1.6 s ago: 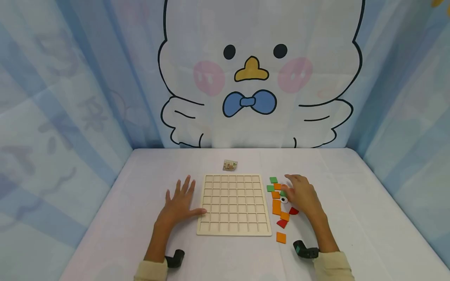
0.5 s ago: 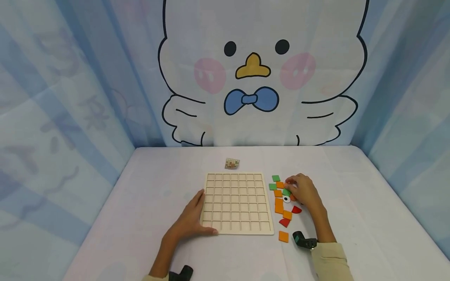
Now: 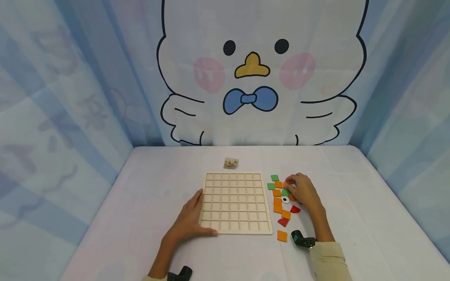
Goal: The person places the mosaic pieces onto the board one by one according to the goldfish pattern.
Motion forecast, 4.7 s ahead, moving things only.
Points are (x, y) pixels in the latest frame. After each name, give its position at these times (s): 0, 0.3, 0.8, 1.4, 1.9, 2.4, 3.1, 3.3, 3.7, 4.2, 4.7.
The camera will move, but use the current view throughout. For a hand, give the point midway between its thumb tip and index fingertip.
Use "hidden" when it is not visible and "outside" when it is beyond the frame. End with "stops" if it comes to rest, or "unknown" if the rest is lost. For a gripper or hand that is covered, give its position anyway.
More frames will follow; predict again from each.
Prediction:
orange round mosaic piece: (285, 185) (286, 185) (286, 185) (281, 183) (267, 182) (248, 182) (220, 185) (215, 187) (209, 190) stops
right hand: (286, 183) (286, 183) (286, 184) (281, 183) (267, 181) (248, 181) (220, 185) (215, 186) (209, 188) stops

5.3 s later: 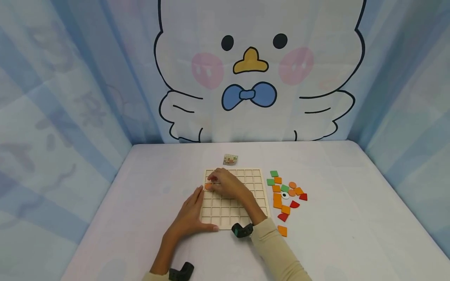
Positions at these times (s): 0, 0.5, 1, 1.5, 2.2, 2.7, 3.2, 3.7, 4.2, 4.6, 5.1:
right hand: (210, 183) (218, 176) (240, 169) (266, 170) (290, 179) stops

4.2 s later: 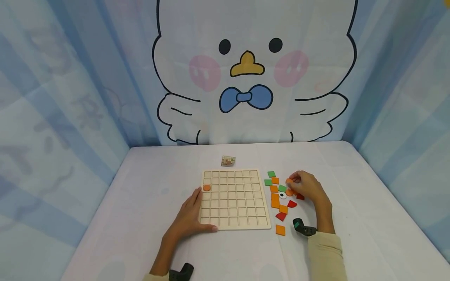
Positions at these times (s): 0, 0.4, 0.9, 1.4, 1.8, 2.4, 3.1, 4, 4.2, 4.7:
orange round mosaic piece: (289, 181) (289, 181) (287, 181) (275, 181) (265, 184) (232, 195) (208, 202) stops
right hand: (289, 181) (289, 180) (287, 180) (278, 180) (264, 184) (232, 194) (209, 201) stops

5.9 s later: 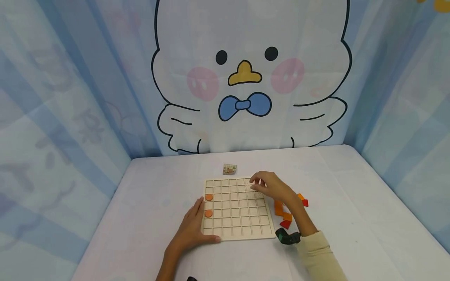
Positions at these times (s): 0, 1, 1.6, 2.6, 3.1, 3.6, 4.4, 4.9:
orange round mosaic piece: (292, 199) (292, 199) (292, 198) (292, 192) (285, 192) (273, 194) (241, 207) (223, 216)
right hand: (252, 184) (291, 193) (290, 197) (291, 193) (284, 193) (273, 195) (241, 206) (225, 215)

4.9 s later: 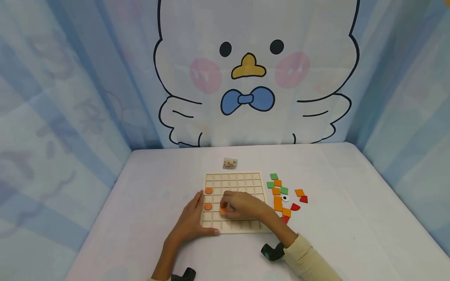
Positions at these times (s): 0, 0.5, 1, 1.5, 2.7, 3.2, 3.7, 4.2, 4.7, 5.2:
right hand: (224, 210) (217, 214) (217, 214) (217, 214) (262, 203) (280, 217) (281, 221) (285, 222) (284, 221) (282, 215)

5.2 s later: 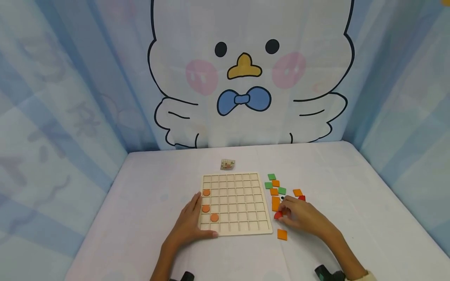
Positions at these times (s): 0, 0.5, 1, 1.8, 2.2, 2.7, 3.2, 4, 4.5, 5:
red quarter-circle mosaic piece: (278, 215) (264, 204) (247, 196) (226, 191) stops
right hand: (280, 216) (266, 204) (248, 196) (228, 190) (225, 191) (225, 192) (226, 190) (253, 182) (273, 180) (276, 184)

